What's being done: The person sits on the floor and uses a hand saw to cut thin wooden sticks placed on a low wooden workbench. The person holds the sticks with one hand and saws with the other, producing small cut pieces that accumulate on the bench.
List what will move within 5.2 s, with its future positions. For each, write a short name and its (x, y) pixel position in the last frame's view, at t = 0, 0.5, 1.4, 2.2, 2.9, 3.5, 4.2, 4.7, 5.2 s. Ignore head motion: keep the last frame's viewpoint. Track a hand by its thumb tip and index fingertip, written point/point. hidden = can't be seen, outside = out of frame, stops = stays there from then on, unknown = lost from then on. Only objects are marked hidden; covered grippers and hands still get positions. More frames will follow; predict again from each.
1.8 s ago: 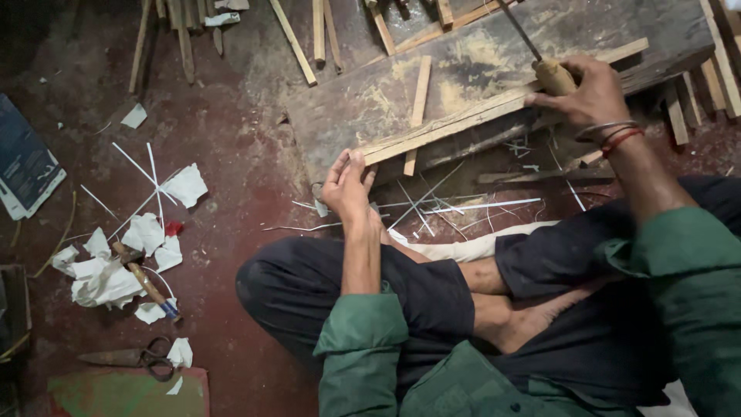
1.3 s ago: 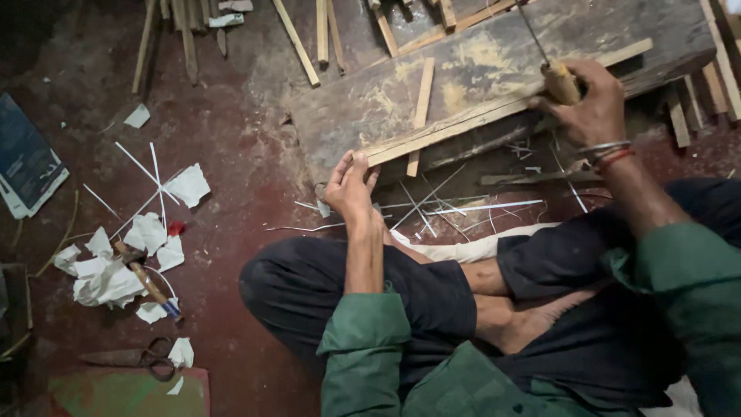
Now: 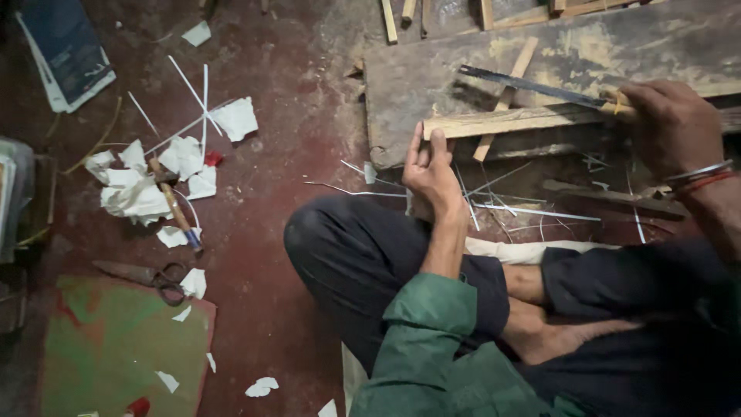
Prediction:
hand saw with wooden handle: (562, 94) (562, 95) (563, 97) (563, 97) (514, 101) (503, 115) (496, 106) (487, 110) (481, 107)
long wooden stick: (585, 112) (587, 112) (590, 115) (591, 113) (558, 119) (558, 119) (544, 124) (536, 126) (526, 125)
medium-length wooden stick: (515, 124) (516, 123) (519, 125) (522, 124) (479, 127) (479, 127) (455, 137) (449, 137) (448, 129)
short wooden stick: (506, 98) (506, 98) (506, 98) (506, 98) (506, 98) (505, 115) (498, 107) stops
left hand: (437, 134)/(420, 123) (442, 134)/(424, 121) (440, 135)/(425, 123) (442, 134)/(419, 127) (489, 159)/(461, 152) (525, 181)/(511, 168) (501, 152)/(498, 120) (493, 150)/(496, 128) (494, 145)/(496, 123)
right hand: (623, 113)/(626, 94) (626, 111)/(635, 94) (627, 119)/(634, 96) (632, 116)/(627, 94) (590, 115)/(584, 95) (568, 132)/(568, 102) (557, 136)/(563, 106) (558, 135)/(553, 108) (549, 136)/(547, 105)

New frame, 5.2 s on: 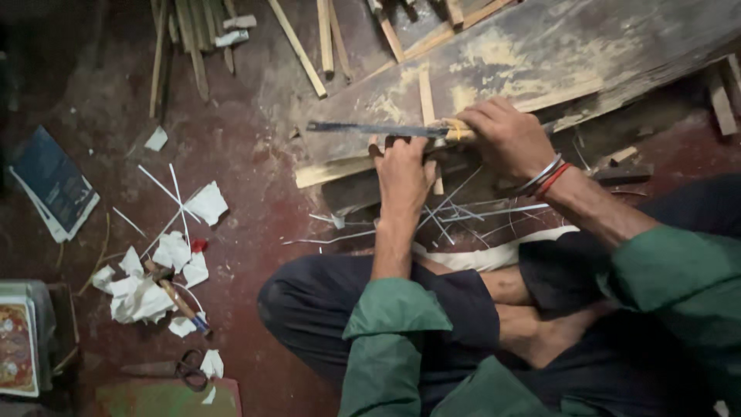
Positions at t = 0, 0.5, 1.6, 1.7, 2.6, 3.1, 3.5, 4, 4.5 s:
hand saw with wooden handle: (405, 131) (489, 131) (488, 65) (469, 91) (480, 103) (516, 117) (516, 117) (464, 98) (465, 101)
long wooden stick: (446, 138) (455, 120) (458, 121) (452, 122) (451, 127) (455, 121) (448, 124) stops
left hand: (433, 158)/(427, 139) (435, 148)/(432, 123) stops
right hand: (476, 139)/(463, 113) (460, 193)/(481, 178) (480, 97)/(495, 78) (466, 113)/(477, 89) (493, 132)/(490, 90) (529, 154)/(522, 146) (532, 160)/(527, 145) (490, 136)/(488, 134) (485, 134)/(484, 134)

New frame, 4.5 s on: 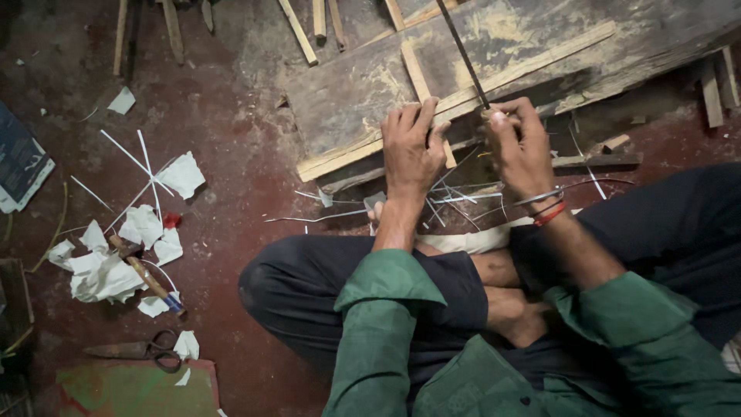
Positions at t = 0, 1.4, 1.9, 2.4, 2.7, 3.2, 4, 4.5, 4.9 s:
hand saw with wooden handle: (475, 79) (498, 130) (479, 70) (477, 72) (476, 75) (507, 216) (479, 75) (502, 121) (595, 189)
right hand: (495, 116)/(493, 116) (529, 183)/(525, 189) (496, 101)/(497, 110) (495, 104)/(495, 113) (493, 108)/(495, 117) (535, 230)/(533, 232) (501, 105)/(505, 110) (528, 161)/(531, 167) (602, 256)/(599, 240)

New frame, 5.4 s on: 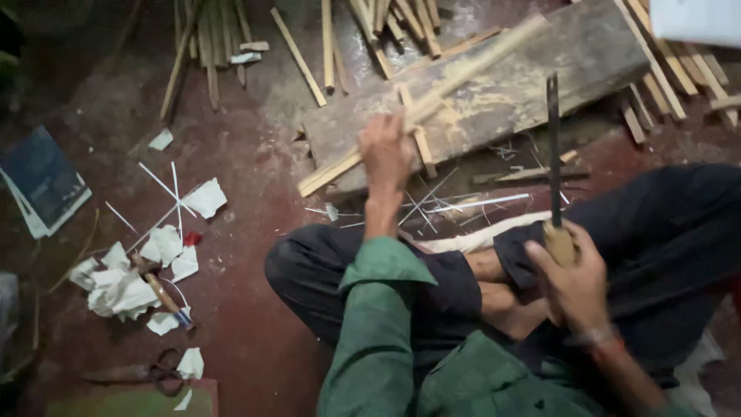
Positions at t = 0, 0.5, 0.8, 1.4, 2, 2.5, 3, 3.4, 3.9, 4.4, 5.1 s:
hand saw with wooden handle: (556, 185) (478, 89) (466, 63) (481, 53) (470, 129) (447, 128) (472, 99) (451, 101) (452, 105) (462, 112) (449, 92)
long wooden stick: (424, 105) (429, 109) (430, 99) (444, 107) (443, 95) (442, 106) (438, 102) (436, 103) (437, 110) (448, 117) (440, 114)
medium-length wooden stick: (359, 159) (371, 142) (367, 135) (318, 113) (327, 116) stops
left hand: (408, 129)/(401, 105) (413, 138)/(413, 109) (405, 123)/(409, 103) (336, 68)/(335, 57) (427, 114)/(425, 98) (427, 122)/(426, 107) (431, 112)/(424, 104) (428, 113)/(423, 104) (436, 117)/(424, 111) (436, 122)/(430, 110) (435, 127)/(430, 114)
right hand: (532, 242)/(546, 221) (467, 150)/(487, 129) (477, 98)/(484, 65) (495, 87)/(500, 58) (448, 134)/(472, 110) (430, 144)/(450, 122) (481, 131)/(474, 125) (467, 126)/(468, 127) (475, 147)/(470, 135) (471, 126)/(468, 129) (470, 128)/(468, 127)

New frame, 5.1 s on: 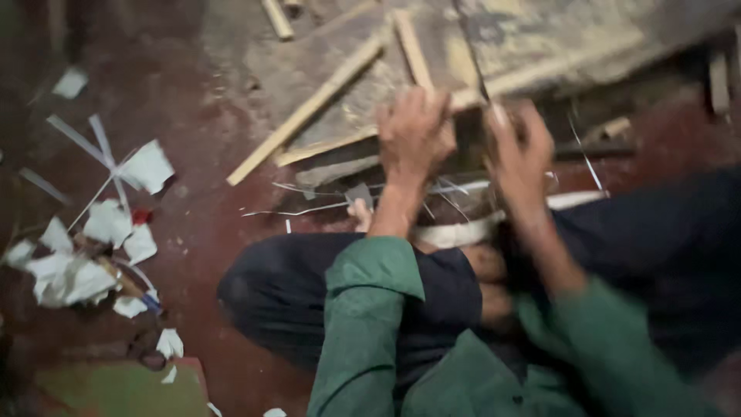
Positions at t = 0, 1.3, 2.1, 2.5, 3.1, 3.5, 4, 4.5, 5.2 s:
hand saw with wooden handle: (478, 72) (489, 78) (464, 61) (495, 113) (490, 101) (496, 117) (494, 113) (483, 66) (506, 107)
long wooden stick: (463, 100) (469, 92) (451, 91) (468, 102) (463, 94) (471, 110) (468, 101) (462, 81) (480, 104)
left hand: (454, 116)/(449, 100) (454, 108)/(456, 85) (450, 119)/(449, 103) (453, 108)/(449, 90) (452, 103)/(448, 86) (450, 106)/(450, 89) (449, 108)/(446, 92) (457, 115)/(453, 99) (451, 102)/(454, 74)
right hand: (503, 129)/(499, 123) (503, 126)/(506, 121) (491, 131)/(499, 124) (511, 148)/(515, 142) (504, 139)/(518, 129) (492, 155)/(510, 156) (500, 132)/(518, 108) (503, 115)/(509, 116) (493, 100)/(503, 93)

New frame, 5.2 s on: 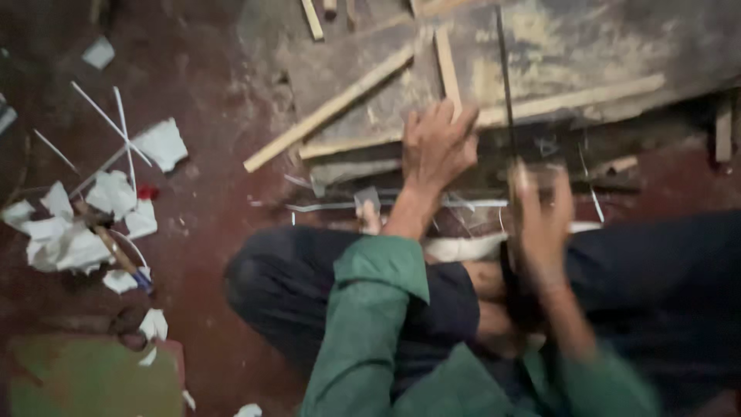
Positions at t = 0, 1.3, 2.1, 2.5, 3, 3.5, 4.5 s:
hand saw with wooden handle: (511, 122) (500, 121) (477, 56) (494, 135) (485, 75) (477, 72) (493, 88)
long wooden stick: (486, 117) (473, 102) (468, 93) (464, 114) (467, 95) (463, 102) (469, 93)
left hand: (459, 114)/(463, 88) (457, 110)/(452, 102) (454, 123)/(450, 108) (452, 114)/(449, 95) (454, 123)/(452, 108) (454, 118)/(451, 103) (453, 106)/(448, 89)
right hand: (499, 114)/(508, 108) (514, 171)/(520, 170) (501, 140)/(501, 132) (507, 152)/(504, 147) (502, 138)/(500, 128) (495, 122)/(496, 115) (509, 139)/(505, 137)

